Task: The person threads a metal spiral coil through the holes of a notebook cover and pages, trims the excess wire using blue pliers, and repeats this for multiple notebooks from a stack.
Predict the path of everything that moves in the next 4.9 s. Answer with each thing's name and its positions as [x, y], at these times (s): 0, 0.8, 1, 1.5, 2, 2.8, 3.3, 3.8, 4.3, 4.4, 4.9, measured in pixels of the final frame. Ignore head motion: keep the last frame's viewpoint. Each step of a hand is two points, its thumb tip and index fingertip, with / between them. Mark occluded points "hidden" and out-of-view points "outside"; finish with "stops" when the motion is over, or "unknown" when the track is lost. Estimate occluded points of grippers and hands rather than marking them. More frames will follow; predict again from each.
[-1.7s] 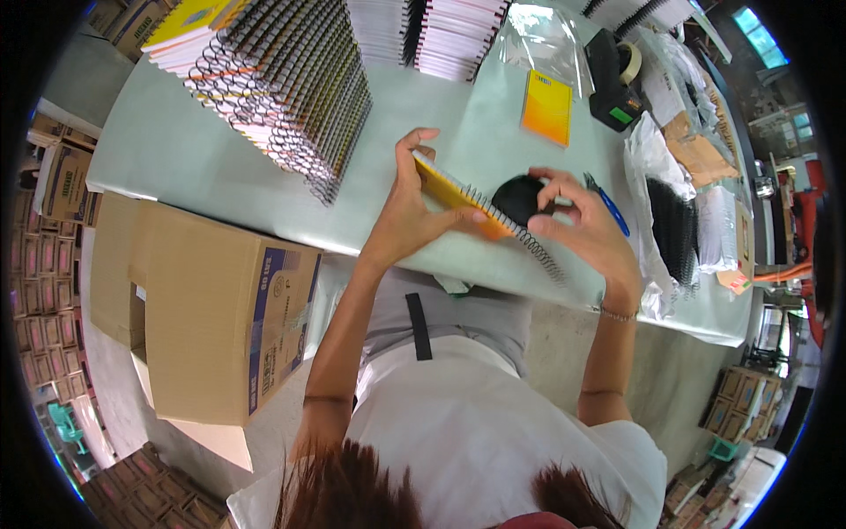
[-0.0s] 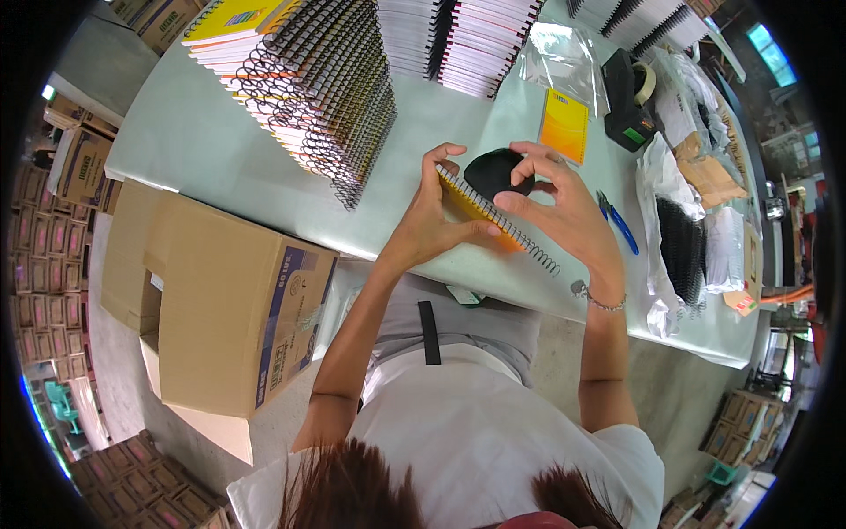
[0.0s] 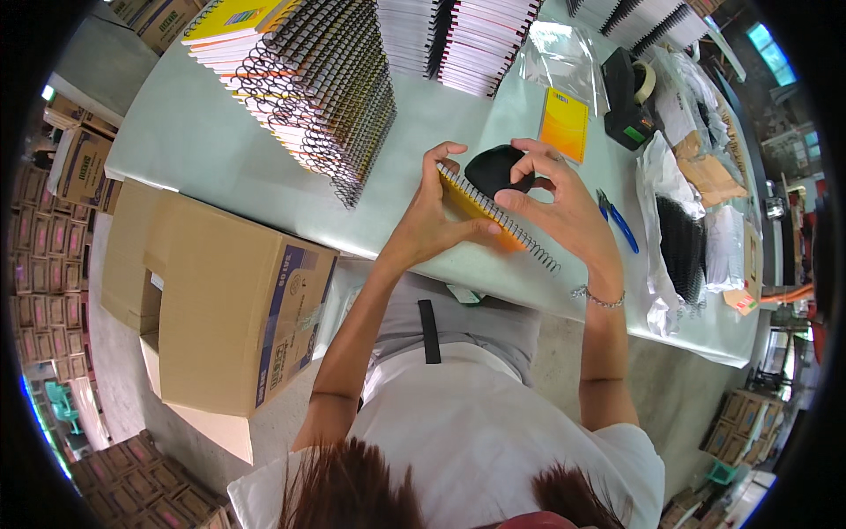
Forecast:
yellow-orange notebook: [478, 213] [507, 208] [504, 212] [515, 212] [508, 211] outside outside [265, 3] outside stops
yellow-orange notebook: [564, 124] [564, 124] [564, 124] [564, 124] [564, 124] [564, 124] [564, 124] [564, 124] [571, 122] [600, 126] [583, 203]
black rubber pad: [497, 171] [560, 195] stops
blue pliers: [613, 218] [614, 243] [544, 245] [486, 252] [487, 271] [621, 228] [629, 218] stops
black metal spiral coil: [500, 220] [515, 187] [513, 188] [519, 198] [514, 192] [407, 54] outside outside hidden hidden hidden
left hand: [498, 237]/[456, 148] [480, 198]/[477, 184] [478, 207]/[477, 189] [462, 218]/[481, 196] [456, 221]/[476, 199] unknown
right hand: [501, 204]/[514, 189] [597, 246]/[626, 226] [516, 269]/[556, 220] [472, 276]/[498, 228] [473, 284]/[479, 249] [608, 224]/[623, 205] [612, 199]/[620, 181] [591, 147]/[598, 132] [559, 139]/[598, 104] [590, 145]/[633, 108] [686, 209]/[712, 175]

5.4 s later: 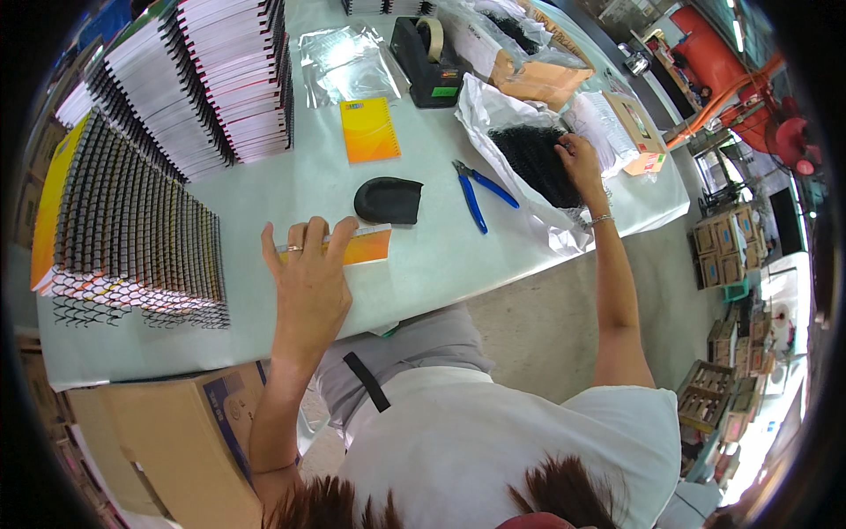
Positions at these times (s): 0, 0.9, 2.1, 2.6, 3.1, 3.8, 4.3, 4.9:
yellow-orange notebook: [341, 249] [343, 252] [338, 249] [319, 257] [321, 254] [325, 252] [332, 256] [312, 255]
black rubber pad: [389, 201] [389, 201] [389, 201] [374, 203] [418, 200] [380, 226] [383, 235] [370, 273]
black metal spiral coil: hidden [451, 207] [440, 213] [423, 261] [420, 263] [423, 264] [400, 263] [442, 297]
left hand: [327, 264]/[343, 233] [401, 242]/[362, 230] [348, 240]/[326, 220] [331, 261]/[303, 248] [353, 263]/[303, 233] [347, 258]/[302, 233] [350, 264]/[300, 230] [352, 272]/[285, 221]
right hand: [556, 147]/[562, 140] [440, 218]/[427, 198] [400, 231]/[403, 221] [405, 244]/[395, 214] [437, 202]/[419, 217] [395, 244]/[413, 234] [396, 238]/[411, 230] [397, 303]/[401, 270]

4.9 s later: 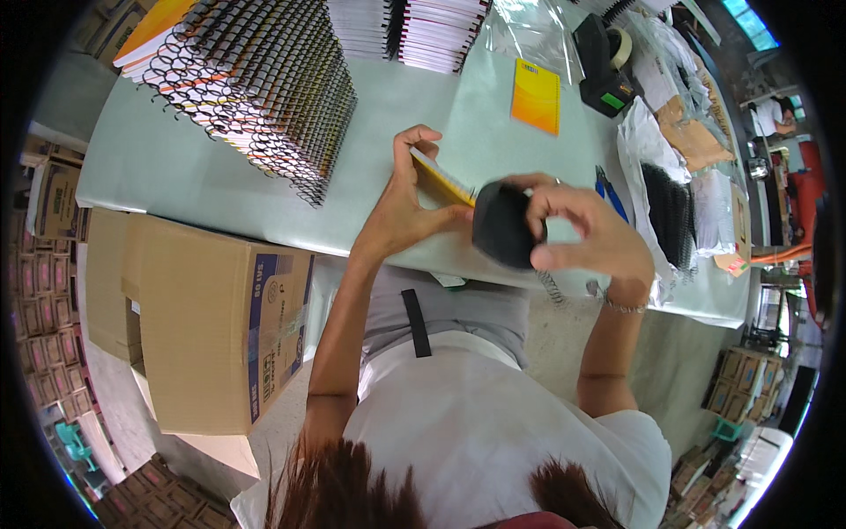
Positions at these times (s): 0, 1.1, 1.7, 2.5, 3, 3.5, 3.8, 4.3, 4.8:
yellow-orange notebook: [444, 180] [462, 198] [466, 196] [469, 196] [470, 193] stops
black rubber pad: [506, 225] [494, 189] [501, 148] [497, 155] [472, 153] [506, 129] [505, 124] [490, 145] [496, 142]
black metal spiral coil: [546, 280] [510, 230] [502, 209] [506, 208] [499, 200] [500, 183] [504, 178] [507, 184] [504, 194]
left hand: [473, 215]/[429, 135] [467, 201]/[441, 149] [459, 194]/[442, 141] [461, 194]/[447, 140] [455, 185]/[441, 134] [435, 162]/[434, 149] [435, 163]/[435, 152] [437, 163]/[440, 153] [439, 166]/[442, 157]
right hand: [528, 265]/[538, 236] [519, 188]/[514, 203] [517, 143]/[521, 162] [503, 139]/[500, 166] [464, 147]/[480, 157] [543, 97]/[520, 119] [525, 85]/[511, 112] [511, 114]/[498, 132] [527, 97]/[507, 116]

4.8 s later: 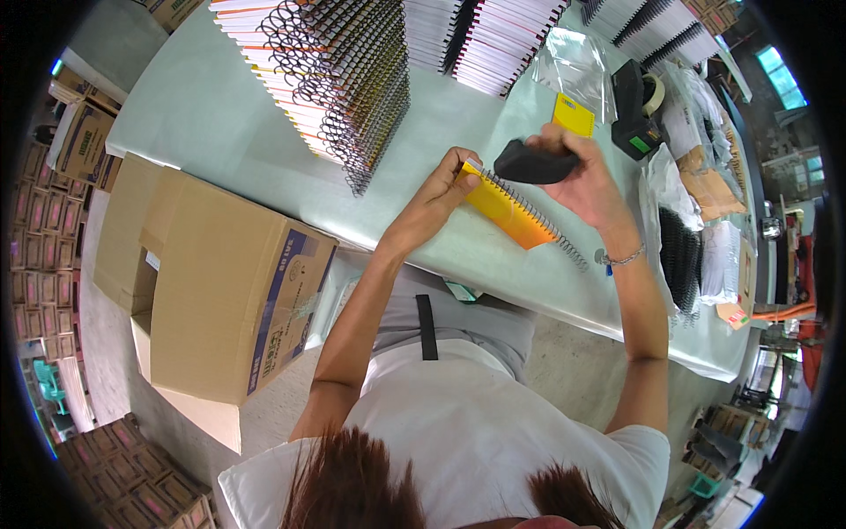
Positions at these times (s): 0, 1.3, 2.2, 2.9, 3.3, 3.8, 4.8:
yellow-orange notebook: [508, 208] [509, 217] [516, 207] [501, 198] outside outside outside
yellow-orange notebook: [574, 116] [574, 116] [574, 116] [574, 116] [574, 116] [577, 131] [620, 170]
blue pliers: [607, 264] [621, 247] [484, 242] [565, 258] [612, 226] stops
black metal spiral coil: [533, 213] [528, 212] [528, 195] [515, 177] [419, 59] outside hidden
left hand: [478, 177]/[481, 170] [487, 213]/[483, 198] [462, 207]/[477, 190] [461, 204]/[467, 182] unknown
right hand: [567, 127]/[546, 142] [611, 260]/[640, 243] [466, 266]/[494, 221] [547, 251]/[541, 227] [583, 219]/[593, 199] [573, 140]/[593, 121] [567, 167]/[629, 76]

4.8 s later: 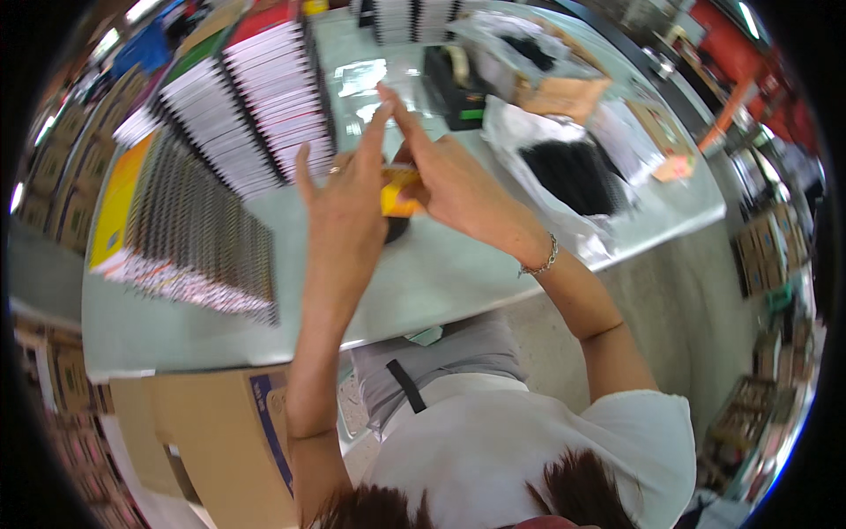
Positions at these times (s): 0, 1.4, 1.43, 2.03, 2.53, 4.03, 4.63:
yellow-orange notebook: [399, 190] [388, 261] [388, 262] [386, 265] [384, 258] [368, 258] [367, 260]
black metal spiral coil: hidden hidden hidden [462, 242] [457, 239] [437, 223] [456, 227]
left hand: [375, 180]/[396, 123] [435, 256]/[401, 248] [435, 255]/[401, 248] [434, 258]/[405, 248] [434, 251]/[405, 243] [393, 249]/[363, 244] [392, 252]/[365, 246]
right hand: [403, 198]/[389, 90] [601, 135]/[604, 133] [595, 134]/[596, 131] [456, 245]/[447, 242] [452, 246]/[448, 237] [435, 233]/[427, 220] [416, 236]/[417, 229]

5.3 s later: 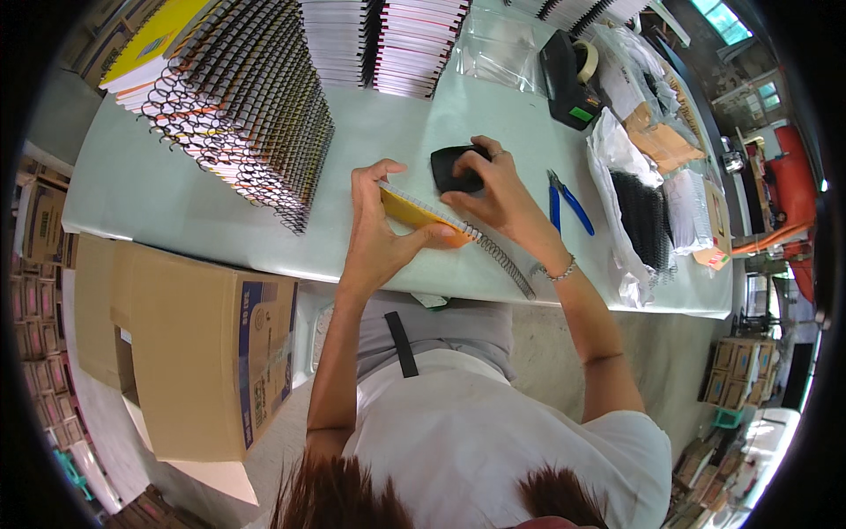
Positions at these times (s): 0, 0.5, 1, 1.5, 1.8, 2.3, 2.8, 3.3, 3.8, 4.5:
black rubber pad: [459, 169] [500, 196] [488, 212] [465, 202] [459, 194] [449, 191] [454, 190] [455, 184] [470, 155] [434, 175]
black metal spiral coil: [500, 257] [508, 257] [487, 237] [493, 249] [484, 247] [479, 241] [476, 239] [480, 229] [465, 219] [444, 208]
left hand: [448, 232]/[401, 170] [452, 234]/[392, 158] [446, 230]/[387, 149] [442, 230]/[386, 145] [442, 232]/[387, 145] [438, 228]/[396, 143] [430, 223]/[392, 147] [431, 218]/[390, 150] [428, 215]/[390, 148] [428, 213]/[395, 145]
right hand: [448, 198]/[463, 174] [523, 230]/[527, 218] [493, 214]/[502, 213] [467, 221]/[477, 206] [469, 221]/[474, 205] [470, 201]/[477, 200] [479, 172]/[480, 184] [482, 167]/[479, 170] [471, 162]/[468, 160] [444, 163]/[454, 162]

